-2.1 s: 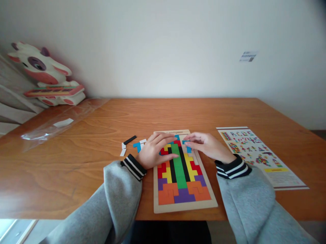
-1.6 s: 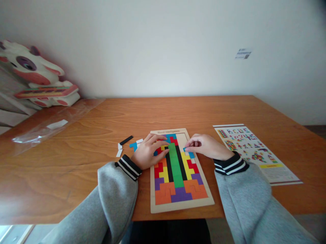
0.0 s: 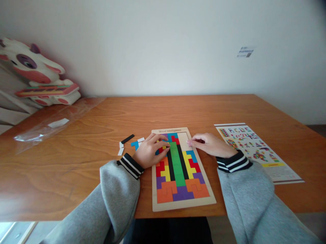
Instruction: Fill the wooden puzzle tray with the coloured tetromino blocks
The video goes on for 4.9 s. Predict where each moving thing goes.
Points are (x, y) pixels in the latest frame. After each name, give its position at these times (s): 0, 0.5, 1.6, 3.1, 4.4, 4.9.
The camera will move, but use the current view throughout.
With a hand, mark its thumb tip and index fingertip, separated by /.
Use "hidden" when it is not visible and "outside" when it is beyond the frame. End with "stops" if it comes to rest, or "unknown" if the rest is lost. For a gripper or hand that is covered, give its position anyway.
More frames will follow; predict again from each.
small white block: (121, 145) (121, 145) (131, 151) stops
left hand: (168, 148)/(171, 147) (128, 145)/(128, 137) (132, 152)/(134, 146) (133, 150)/(134, 149) stops
right hand: (187, 143)/(191, 149) (187, 135)/(188, 142) (193, 125)/(186, 134) (195, 134)/(195, 134) (194, 137)/(194, 137) (193, 135)/(194, 137)

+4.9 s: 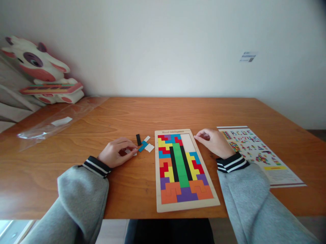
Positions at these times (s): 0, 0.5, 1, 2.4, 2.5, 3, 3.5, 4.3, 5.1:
blue tetromino block: (143, 146) (143, 146) (143, 146) (170, 144) (176, 145) (179, 142) (191, 136) (190, 144) (192, 149)
left hand: (136, 150)/(137, 150) (138, 153)/(140, 142) (138, 153)/(143, 138) (172, 152)/(168, 140) (178, 154)/(173, 140) (174, 146)/(174, 141) (168, 145)/(171, 144) (166, 144)/(170, 142) (164, 144)/(168, 143)
right hand: (196, 137)/(197, 139) (197, 133)/(195, 132) (195, 135)/(195, 131) (181, 147)/(179, 141) (179, 151)/(177, 148) (182, 144)/(182, 143) (190, 135)/(189, 133) (187, 141)/(186, 140) (190, 144)/(189, 142)

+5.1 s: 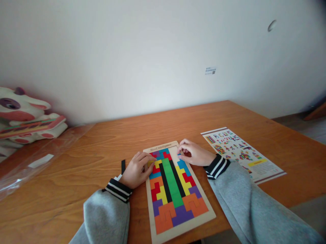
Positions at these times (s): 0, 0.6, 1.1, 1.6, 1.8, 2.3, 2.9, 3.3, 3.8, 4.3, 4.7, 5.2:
black bar block: (123, 167) (123, 167) (125, 166) (125, 169) (125, 169) (128, 168) (167, 160) (177, 152) (175, 156) (175, 160) (176, 158) (177, 158)
left hand: (153, 163)/(157, 161) (126, 178)/(125, 163) (127, 172)/(127, 161) (128, 176)/(126, 162) (128, 175)/(126, 163) (130, 174)/(128, 161) (170, 165)/(169, 152) (152, 166)/(156, 164) (150, 166)/(154, 165) (150, 166)/(154, 165) (135, 164)/(139, 161) (117, 182)/(118, 173)
right hand: (179, 157)/(178, 154) (177, 153)/(177, 154) (176, 151)/(178, 154) (178, 148)/(181, 155) (178, 147)/(180, 154) (179, 143)/(180, 150) (164, 156)/(162, 151) (173, 151)/(174, 146) (171, 155)/(172, 150) (170, 155)/(172, 153) (173, 149)/(173, 151) (173, 150)/(173, 151)

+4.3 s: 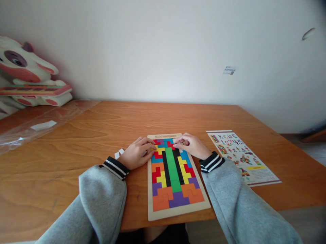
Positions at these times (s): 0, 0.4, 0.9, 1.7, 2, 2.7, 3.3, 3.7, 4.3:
left hand: (153, 151)/(156, 151) (139, 145)/(143, 144) (119, 159)/(120, 151) (125, 156)/(126, 150) (124, 155)/(125, 148) (125, 155)/(126, 149) (126, 155)/(123, 147) (125, 154)/(124, 148) (121, 155)/(119, 149)
right hand: (174, 145)/(175, 143) (178, 140)/(176, 142) stops

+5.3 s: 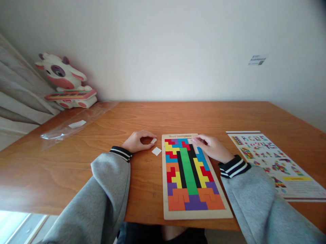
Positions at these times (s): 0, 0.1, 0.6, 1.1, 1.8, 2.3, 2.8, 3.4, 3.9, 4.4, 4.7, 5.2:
small white block: (154, 140) (154, 141) (154, 143) (153, 145) (153, 144) (153, 143) (155, 149) stops
left hand: (153, 144)/(156, 138) (153, 144)/(156, 138) (154, 147)/(155, 141) (153, 147)/(155, 142) (152, 147)/(155, 143) (153, 147)/(154, 141) (154, 153)/(159, 147) (158, 155)/(161, 148) stops

